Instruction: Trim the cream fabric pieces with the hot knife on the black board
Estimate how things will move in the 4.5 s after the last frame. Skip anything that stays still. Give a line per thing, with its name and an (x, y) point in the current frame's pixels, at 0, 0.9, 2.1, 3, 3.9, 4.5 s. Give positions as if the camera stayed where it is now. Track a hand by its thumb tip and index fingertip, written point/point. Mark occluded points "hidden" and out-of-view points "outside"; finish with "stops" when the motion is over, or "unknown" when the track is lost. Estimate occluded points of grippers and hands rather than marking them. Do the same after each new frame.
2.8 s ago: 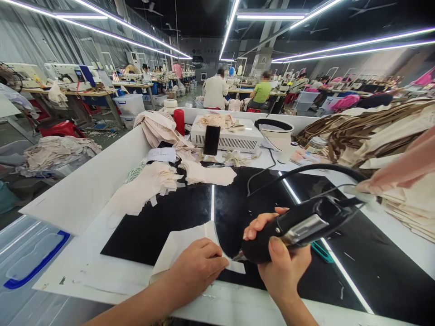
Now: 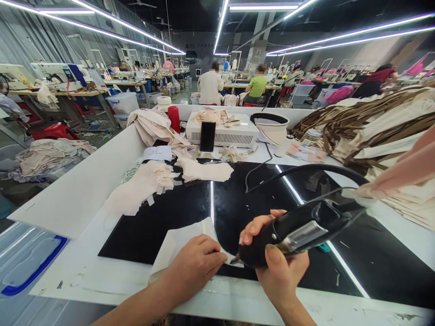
black electric hot knife: (298, 234) (309, 238) (294, 210) (275, 204) (265, 206) (278, 206)
cream fabric piece: (190, 244) (191, 244) (210, 268) (206, 266) stops
left hand: (223, 260)/(227, 263) (221, 259)/(227, 264) (224, 254)/(231, 242) (218, 266)/(229, 239) (218, 264)/(234, 239) (221, 266)/(227, 246)
right hand: (266, 238)/(273, 216) (276, 240)/(283, 219) (269, 213)/(278, 205) (253, 210)/(261, 202) (243, 214)/(250, 209) (255, 213)/(260, 205)

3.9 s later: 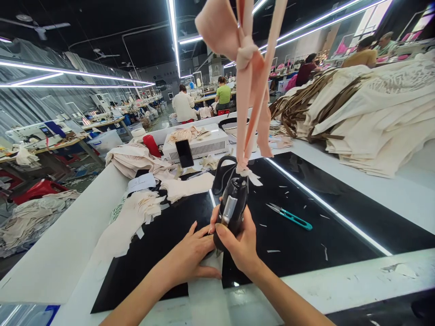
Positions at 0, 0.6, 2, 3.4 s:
black electric hot knife: (231, 208) (242, 205) (243, 222) (248, 228)
cream fabric piece: (206, 290) (206, 288) (206, 299) (201, 276)
left hand: (219, 280)/(228, 248) (221, 281)/(222, 257) (221, 290)/(231, 248) (207, 256)/(218, 252)
right hand: (214, 222)/(221, 215) (224, 217)/(230, 208) (226, 239)/(230, 213) (225, 245)/(228, 223)

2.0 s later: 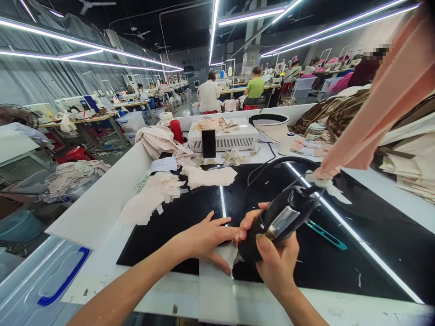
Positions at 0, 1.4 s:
black electric hot knife: (277, 221) (286, 228)
cream fabric piece: (215, 281) (213, 260)
left hand: (231, 278)/(246, 243) (221, 244)/(232, 244)
right hand: (256, 233)/(261, 209) (256, 238)/(260, 218)

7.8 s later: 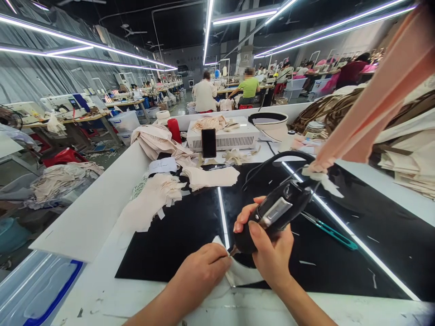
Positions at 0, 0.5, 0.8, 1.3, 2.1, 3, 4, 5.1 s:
black electric hot knife: (272, 214) (280, 219) (323, 229) (331, 239) (313, 236) (308, 232) (287, 227) (308, 189)
cream fabric piece: (219, 276) (219, 277) (220, 275) (209, 271) (209, 273) (208, 273) (209, 271) (226, 265)
left hand: (230, 265)/(233, 265) (230, 266)/(232, 267) (234, 268)/(236, 267) (241, 277)/(245, 277) (244, 280)/(246, 279) (241, 283)/(245, 281) (240, 281)/(243, 281) (225, 237)/(215, 236)
right hand: (249, 219)/(256, 204) (256, 224)/(262, 209) (285, 234)/(290, 214) (290, 243)/(297, 221) (278, 243)/(282, 220) (272, 237)/(277, 219) (257, 231)/(265, 213) (253, 241)/(236, 242)

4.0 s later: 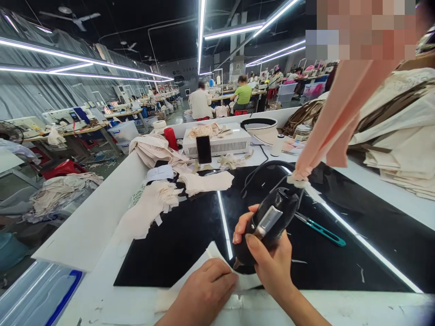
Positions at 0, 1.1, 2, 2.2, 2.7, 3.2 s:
black electric hot knife: (266, 224) (304, 181) stops
cream fabric piece: (205, 273) (219, 265) (206, 246) (200, 247) (198, 245) (204, 204)
left hand: (234, 282)/(238, 282) (217, 238)/(210, 239) (210, 212)/(204, 229) (203, 209)/(201, 225) (198, 208)/(196, 227) (186, 179)/(187, 191)
right hand: (244, 230)/(251, 213) (243, 241)/(230, 244) (214, 217)/(206, 219) (206, 232)/(206, 237) (201, 234)/(204, 242) (208, 199)/(209, 206)

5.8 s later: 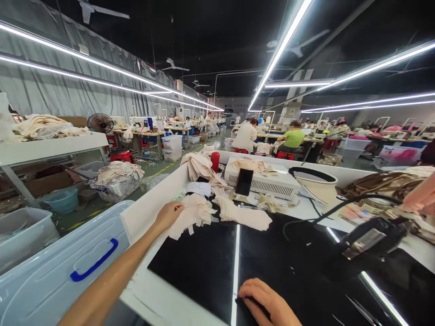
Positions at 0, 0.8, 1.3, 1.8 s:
cream fabric piece: (188, 215) (211, 290) (233, 321) outside
left hand: (186, 207)/(184, 205) (230, 264)/(220, 275) (255, 291)/(237, 297) (241, 297)/(235, 309)
right hand: (244, 298)/(237, 304) (255, 312)/(247, 311) (246, 325)/(237, 317) outside

